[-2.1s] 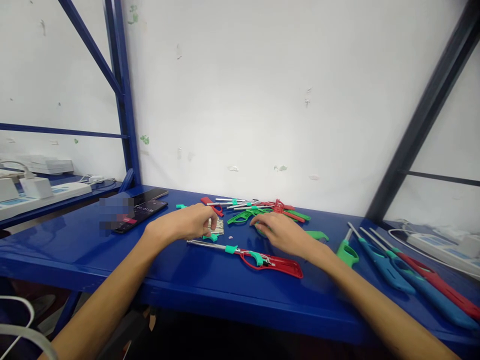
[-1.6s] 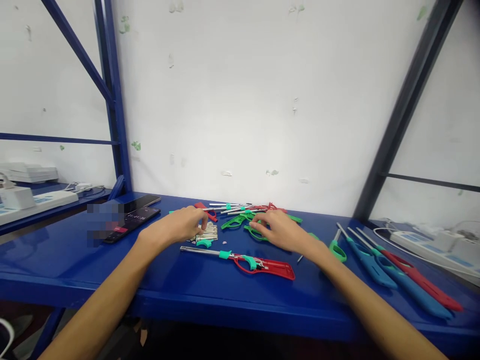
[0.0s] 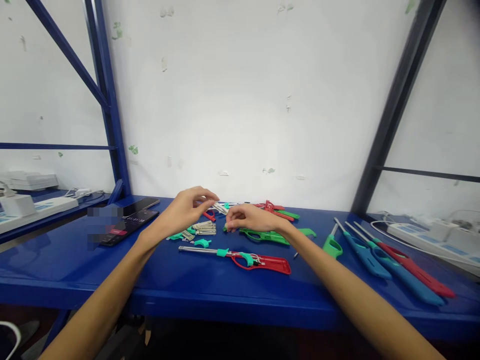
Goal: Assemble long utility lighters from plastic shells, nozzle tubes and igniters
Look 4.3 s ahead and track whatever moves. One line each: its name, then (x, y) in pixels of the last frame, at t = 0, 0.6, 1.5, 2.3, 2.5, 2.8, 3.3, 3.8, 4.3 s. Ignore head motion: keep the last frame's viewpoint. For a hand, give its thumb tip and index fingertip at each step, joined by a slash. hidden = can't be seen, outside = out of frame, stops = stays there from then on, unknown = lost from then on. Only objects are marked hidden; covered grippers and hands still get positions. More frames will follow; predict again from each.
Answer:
left hand: (219, 202)/(217, 202) (221, 199)/(224, 193) (226, 200)/(225, 202) (225, 200)/(223, 201) (224, 200)/(223, 201) (224, 199)/(224, 201) (224, 199)/(224, 201) (223, 198)/(223, 200) (220, 200)/(219, 204)
right hand: (224, 229)/(224, 229) (226, 204)/(223, 207) (224, 205)/(223, 207) (223, 204)/(222, 205) (225, 200)/(222, 201) (225, 200)/(224, 201) (226, 200)/(226, 200) (225, 199)/(225, 202) (223, 202)/(223, 202)

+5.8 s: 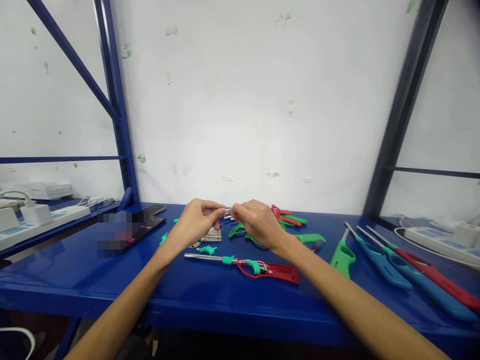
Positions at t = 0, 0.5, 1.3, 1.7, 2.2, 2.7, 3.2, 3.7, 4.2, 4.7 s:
small translucent gas cartridge: (223, 209) (225, 209) (220, 206) (215, 205) (209, 203) (211, 202) (212, 204) (214, 203) (218, 205) (219, 204)
left hand: (228, 209)/(224, 216) (229, 211)/(224, 217) (230, 210)/(227, 210) (231, 207)/(227, 208) (226, 204)/(225, 209) (225, 205)/(227, 210) (229, 202)/(227, 208) (225, 200)/(225, 201) (227, 199)/(229, 205) (228, 200)/(227, 207)
right hand: (228, 219)/(229, 218) (228, 222)/(230, 218) (226, 216)/(228, 212) (228, 206)/(231, 205) (224, 208)/(232, 211) (221, 211)/(221, 213) (225, 214)/(227, 215) (230, 213)/(232, 210) (233, 214)/(233, 209) (234, 212)/(234, 208)

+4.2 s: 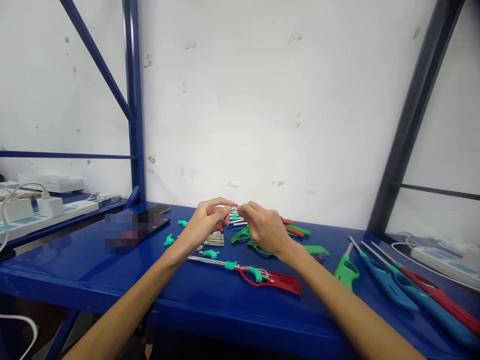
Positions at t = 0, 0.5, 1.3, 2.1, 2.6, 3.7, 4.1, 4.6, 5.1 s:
right hand: (238, 219)/(239, 214) (239, 218)/(239, 213) (240, 220)/(241, 214) (241, 218)/(241, 212) (241, 217)/(241, 212) (240, 215)/(241, 211) (241, 214)/(241, 211) (242, 212)/(241, 210) (244, 211)/(242, 208)

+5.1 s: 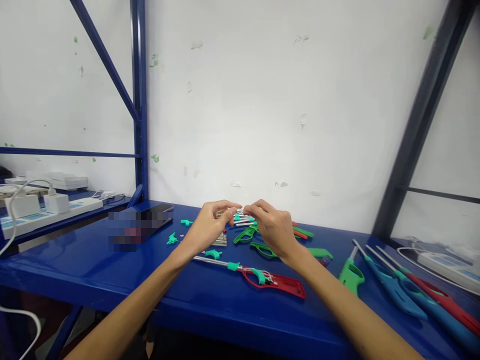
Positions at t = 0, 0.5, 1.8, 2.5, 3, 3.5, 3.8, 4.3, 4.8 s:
small translucent gas cartridge: (229, 211) (231, 211) (234, 210) (235, 212) (236, 213) (238, 216) (237, 215) stops
left hand: (241, 208)/(239, 213) (242, 208)/(242, 215) (246, 211)/(242, 209) (245, 214)/(241, 210) (243, 214)/(241, 210) (246, 218)/(245, 213) (246, 217)/(243, 213) stops

